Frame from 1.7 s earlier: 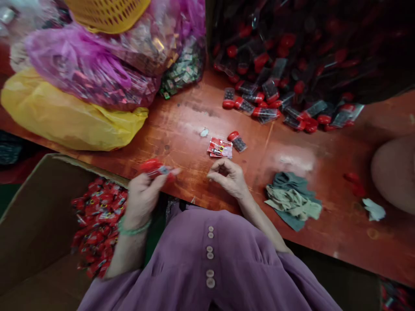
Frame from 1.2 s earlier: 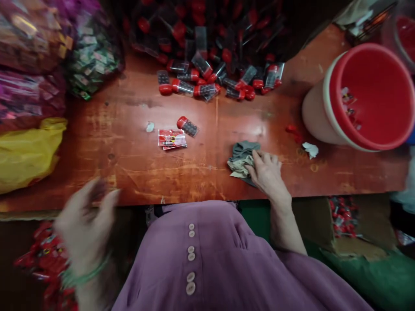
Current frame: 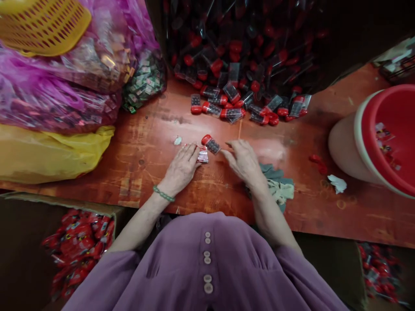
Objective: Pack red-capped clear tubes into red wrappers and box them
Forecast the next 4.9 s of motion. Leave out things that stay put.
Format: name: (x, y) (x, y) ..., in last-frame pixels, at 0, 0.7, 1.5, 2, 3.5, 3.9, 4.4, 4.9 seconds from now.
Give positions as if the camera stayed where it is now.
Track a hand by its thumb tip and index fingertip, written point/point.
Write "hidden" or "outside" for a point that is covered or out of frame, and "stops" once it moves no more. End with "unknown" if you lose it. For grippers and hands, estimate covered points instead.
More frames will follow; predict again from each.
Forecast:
red-capped clear tube: (211, 144) (218, 138) (221, 148) (220, 157) (215, 165) (213, 163) (210, 171) (209, 172)
red printed wrapper: (200, 154) (195, 151) (196, 153) (196, 153) (199, 167) (199, 167) (197, 172) (195, 174)
left hand: (200, 162)/(201, 149) (200, 161)/(201, 158) (195, 157)/(196, 159) (201, 162)/(199, 161) (202, 172)/(199, 171) stops
right hand: (225, 150)/(226, 146) (212, 142)/(213, 132) (219, 153)/(220, 140) (219, 160)/(219, 150) (214, 170)/(205, 159) (213, 170)/(204, 158) (210, 176)/(198, 166) (207, 179)/(195, 168)

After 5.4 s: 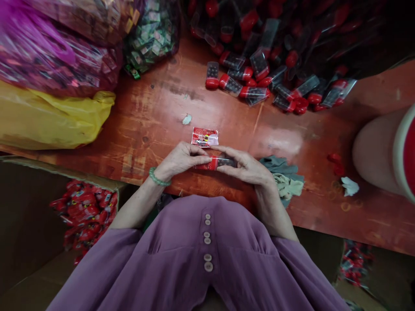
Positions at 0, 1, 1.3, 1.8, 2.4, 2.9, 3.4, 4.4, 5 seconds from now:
red-capped clear tube: (220, 162) (211, 153) (207, 151) (206, 150) (206, 143) (200, 146) (197, 152) (197, 154) (191, 157)
red printed wrapper: (204, 162) (190, 144) (187, 141) (187, 133) (189, 130) (180, 135) (175, 141) (184, 146) (189, 156)
left hand: (212, 160)/(211, 160) (201, 147)/(200, 150) (197, 144)/(197, 146) (200, 138)/(201, 138) (199, 141)/(203, 142) (192, 141)/(195, 146) (194, 145)/(199, 145) (191, 150)/(197, 152) (197, 161)/(205, 153)
right hand: (216, 168)/(206, 149) (204, 158)/(203, 140) (199, 156)/(202, 139) (197, 156)/(202, 143) (201, 148)/(205, 138) (198, 151)/(197, 142) (197, 160)/(200, 150) (193, 162)/(201, 155) (190, 175)/(206, 163)

